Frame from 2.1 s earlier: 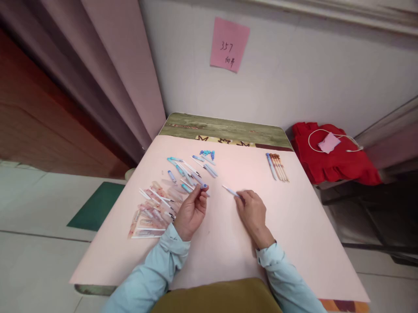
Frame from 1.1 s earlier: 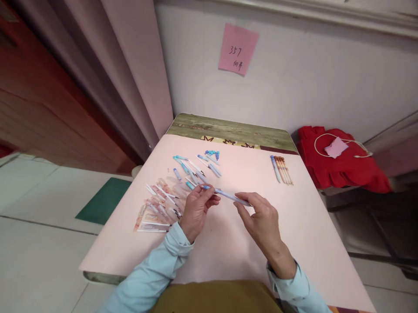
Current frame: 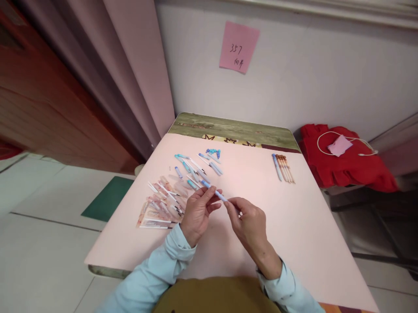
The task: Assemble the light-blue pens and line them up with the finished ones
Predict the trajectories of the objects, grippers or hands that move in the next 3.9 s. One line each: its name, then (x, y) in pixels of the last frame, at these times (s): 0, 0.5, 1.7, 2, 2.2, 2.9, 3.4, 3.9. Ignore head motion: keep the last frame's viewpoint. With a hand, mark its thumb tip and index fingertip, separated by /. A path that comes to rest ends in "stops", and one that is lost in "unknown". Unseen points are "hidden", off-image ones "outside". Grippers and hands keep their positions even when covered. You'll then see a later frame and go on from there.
light-blue pen barrel with refill: (226, 201) (225, 202) (221, 201) (221, 202) (222, 204) (220, 203) (220, 207) (221, 208)
left hand: (216, 188)/(214, 189) (212, 185)/(212, 186) (214, 190)/(211, 187) (214, 192)/(213, 189) (216, 192)/(214, 189) (218, 194)/(220, 196) (220, 194)/(221, 198) (221, 196)/(223, 201)
right hand: (228, 203)/(227, 204) (224, 207)/(227, 204) (224, 207)/(224, 206) (228, 205)/(224, 215) (222, 210)/(223, 210) (224, 207)/(217, 218) (220, 212)/(222, 212) (222, 213)/(218, 221)

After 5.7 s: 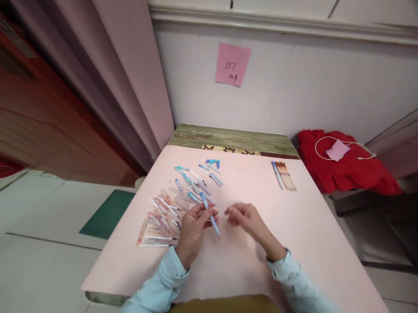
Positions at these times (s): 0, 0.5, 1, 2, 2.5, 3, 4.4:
light-blue pen barrel with refill: (214, 223) (195, 221) (207, 219) (221, 244) (224, 268) (227, 263) (233, 237)
blue pen upper section: (204, 199) (197, 191) (213, 197) (231, 219) (236, 235) (222, 220) (227, 215)
small blue pen topper: hidden (216, 164) (227, 176) (236, 206) (241, 223) (221, 207) (226, 206)
left hand: (214, 208)/(213, 205) (201, 204)/(198, 205) (215, 208)/(211, 208) (230, 231)/(224, 229) (231, 243)/(229, 246) (224, 232)/(223, 226) (223, 206)/(223, 197)
right hand: (228, 206)/(225, 215) (216, 165)/(220, 168) (230, 173)/(226, 172) (238, 202)/(231, 198) (243, 218)/(234, 211) (251, 221)/(245, 219) (232, 245)/(230, 243)

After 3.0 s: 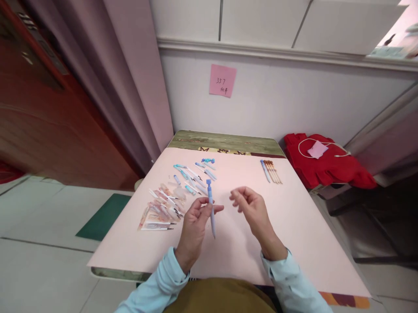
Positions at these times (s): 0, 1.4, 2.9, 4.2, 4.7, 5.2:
light-blue pen barrel with refill: (213, 223) (220, 212) (262, 170) (263, 176) stops
blue pen upper section: (210, 192) (216, 195) (260, 164) stops
small blue pen topper: (209, 182) (214, 188) (259, 160) stops
left hand: (212, 203)/(213, 202) (213, 186)/(214, 182) (226, 196)/(229, 197) (232, 208)/(230, 215) unknown
right hand: (233, 193)/(230, 196) (221, 222)/(220, 222) (263, 174)/(264, 175) (198, 175)/(195, 178) (167, 177)/(171, 173) (201, 174)/(203, 176)

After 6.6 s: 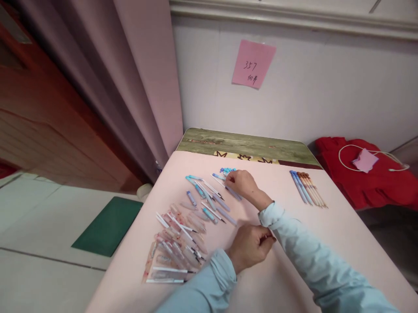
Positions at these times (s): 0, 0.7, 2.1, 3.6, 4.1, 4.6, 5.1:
left hand: (274, 241)/(274, 250) (273, 242)/(271, 250) (274, 241)/(274, 250) (275, 241)/(276, 248) (276, 242)/(276, 247) (291, 263)/(285, 269) (250, 266)/(251, 280)
right hand: (230, 182)/(228, 185) (241, 199)/(242, 203) (235, 183)/(232, 184) (220, 182)/(221, 181) (221, 186)/(221, 186) (261, 204)/(258, 205) (236, 225)/(238, 223)

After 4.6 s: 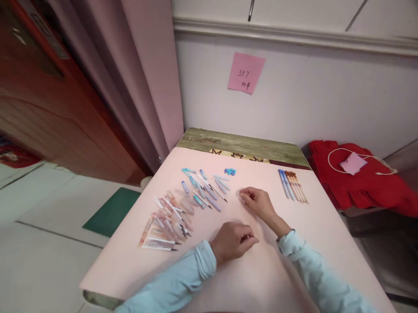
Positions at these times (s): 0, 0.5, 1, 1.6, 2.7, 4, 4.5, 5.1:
light-blue pen barrel: (213, 203) (214, 203) (221, 196) (213, 192) (204, 204) (222, 212) (215, 232) (200, 235)
white pen refill: (219, 193) (219, 193) (219, 193) (219, 193) (222, 186) (234, 197) (216, 212) (201, 218)
left hand: (257, 241)/(253, 247) (221, 238)/(221, 249) (217, 211)/(215, 211) (213, 186)/(214, 188) (204, 200)/(207, 197) (226, 214)/(231, 207) (218, 224)/(219, 214) (202, 217)/(205, 216)
right hand: (242, 194)/(240, 196) (219, 211)/(221, 211) (226, 203)/(225, 208) (236, 202)/(231, 217) (227, 194)/(226, 197) (230, 203)/(226, 200) (236, 202)/(232, 203) (218, 200)/(220, 202)

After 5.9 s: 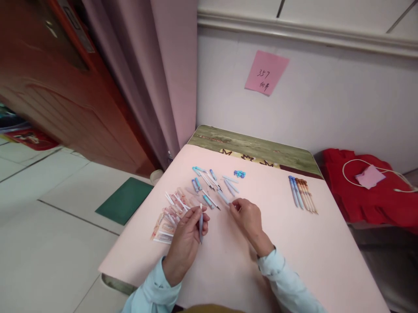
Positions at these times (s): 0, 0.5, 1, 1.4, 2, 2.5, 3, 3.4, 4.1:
light-blue pen barrel: (201, 225) (203, 228) (198, 225) (210, 241) (233, 238) (204, 233) (206, 216) (216, 224) (197, 220)
white pen refill: (201, 208) (204, 210) (198, 206) (211, 221) (228, 220) (194, 213) (203, 198) (210, 206) (182, 202)
turquoise pen upper section: (208, 201) (208, 201) (208, 201) (208, 201) (208, 201) (210, 200) (224, 205) (228, 210) (201, 199)
left hand: (204, 210)/(207, 210) (206, 214)/(209, 210) (198, 210)/(202, 209) (213, 223)/(214, 223) (235, 222)/(231, 224) (200, 216)/(199, 218) (215, 199)/(215, 195) (223, 206)/(220, 209) (197, 200)/(199, 199)
right hand: (232, 204)/(232, 207) (227, 198)/(225, 199) (205, 187)/(204, 189) (207, 186)/(206, 186) (245, 201)/(241, 201) (214, 207)/(216, 206) (231, 214)/(231, 217) (237, 219)/(234, 215) (278, 231)/(276, 231)

